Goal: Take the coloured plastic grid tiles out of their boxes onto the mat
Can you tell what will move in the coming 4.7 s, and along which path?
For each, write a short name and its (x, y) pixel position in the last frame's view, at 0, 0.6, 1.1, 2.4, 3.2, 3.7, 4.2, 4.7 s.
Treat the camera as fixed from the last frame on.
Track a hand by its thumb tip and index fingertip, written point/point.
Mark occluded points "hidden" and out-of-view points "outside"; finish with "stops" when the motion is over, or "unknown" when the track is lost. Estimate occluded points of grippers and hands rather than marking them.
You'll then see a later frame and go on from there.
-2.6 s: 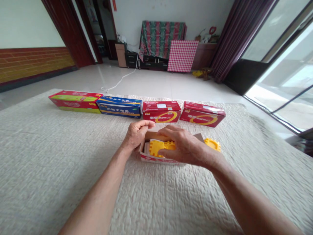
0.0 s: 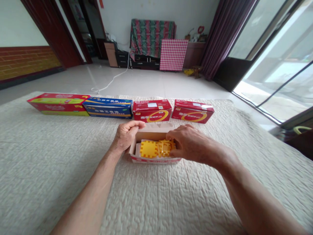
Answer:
solid yellow plastic tile: (201, 142) (201, 142) (201, 142) (201, 142) (201, 142) (202, 141) (198, 130) (177, 134)
right hand: (174, 149)/(172, 145) (171, 146)/(170, 145) (170, 152)/(166, 146) (165, 154)/(158, 143) (203, 136)/(197, 129) (206, 147)/(198, 138) (202, 138)/(197, 126) (178, 139)/(173, 128)

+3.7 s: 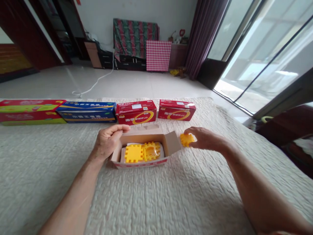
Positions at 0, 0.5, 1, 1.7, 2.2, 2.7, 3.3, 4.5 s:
solid yellow plastic tile: (187, 138) (181, 128) (160, 134) (130, 148) (132, 150) stops
yellow arch-window tile: hidden (178, 141) (178, 141) (178, 141) (178, 141) (178, 141) (186, 140) (151, 146)
right hand: (191, 143)/(183, 135) (184, 136)/(180, 124) (162, 139)/(157, 129) (134, 156)/(129, 149) (134, 155)/(134, 151) (183, 130)/(181, 125) (191, 142)/(184, 136) (160, 151)/(152, 144)

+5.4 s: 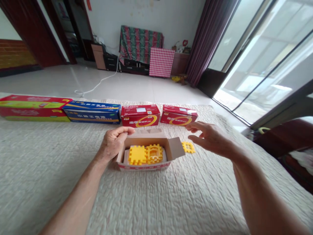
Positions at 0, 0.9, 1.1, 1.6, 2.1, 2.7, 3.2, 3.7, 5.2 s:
red and white cardboard box: (145, 155) (146, 154) (145, 155) (145, 155) (146, 154) (146, 154) (145, 155) (145, 154) (135, 162)
yellow four-pane grid tile: (188, 148) (183, 134) (161, 143) (153, 151) (153, 151) (153, 151) (153, 151) (153, 151) hidden
left hand: (128, 132)/(134, 131) (128, 132)/(134, 131) (128, 132)/(134, 131) (128, 132)/(135, 131) (127, 131)/(133, 130) (102, 140)/(103, 131) (121, 140)/(119, 131) (127, 145)/(124, 127) (112, 141)/(121, 132)
right hand: (190, 137)/(185, 130) (186, 141)/(181, 128) (166, 151)/(160, 140) (163, 153)/(156, 146) (177, 137)/(174, 129) (181, 152)/(187, 138) (169, 155)/(175, 137) (170, 154)/(163, 147) (154, 159)/(154, 154)

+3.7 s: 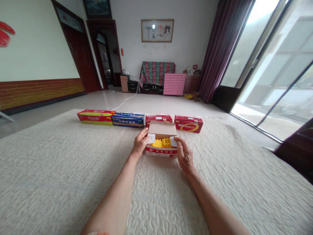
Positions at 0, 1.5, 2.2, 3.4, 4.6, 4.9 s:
red and white cardboard box: (162, 145) (156, 147) (157, 147) (157, 147) (154, 155) (149, 165)
left hand: (151, 137)/(148, 128) (143, 132)/(147, 130) (150, 136)/(150, 131) (149, 146)/(152, 132) (148, 151)/(152, 141) (143, 161)/(147, 148)
right hand: (179, 144)/(175, 140) (168, 144)/(168, 142) (167, 145)/(167, 143) (164, 147)/(165, 142) (162, 153)/(161, 150) (157, 166)/(156, 160)

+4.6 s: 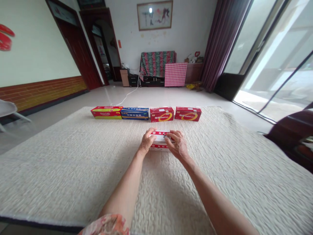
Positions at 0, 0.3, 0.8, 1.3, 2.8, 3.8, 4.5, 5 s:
red and white cardboard box: (160, 140) (156, 147) (160, 148) (161, 147) (161, 146) (151, 147) (145, 143) (146, 144)
left hand: (155, 137)/(157, 129) (152, 144)/(154, 135) (148, 142)/(146, 135) (149, 142)/(146, 134) (151, 140)/(147, 133) (141, 143)/(139, 135) (139, 142)/(135, 131) (139, 143)/(135, 131)
right hand: (166, 138)/(165, 135) (163, 146)/(162, 142) (174, 152)/(172, 144) (176, 149)/(175, 141) (176, 147)/(174, 139) (166, 150)/(165, 142) (157, 143)/(159, 134) (157, 144)/(154, 137)

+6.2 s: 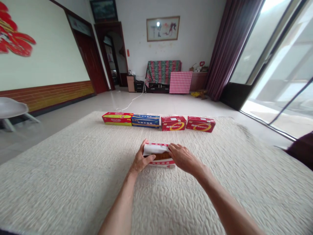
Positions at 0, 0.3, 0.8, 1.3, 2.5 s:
left hand: (154, 155)/(147, 140) (154, 154)/(146, 139) (150, 149)/(149, 141) (144, 148)/(140, 140) (147, 148)/(150, 141)
right hand: (171, 151)/(169, 152) (177, 140)/(178, 138) (169, 151)/(170, 141) (183, 150)/(184, 145) (180, 151)/(174, 143)

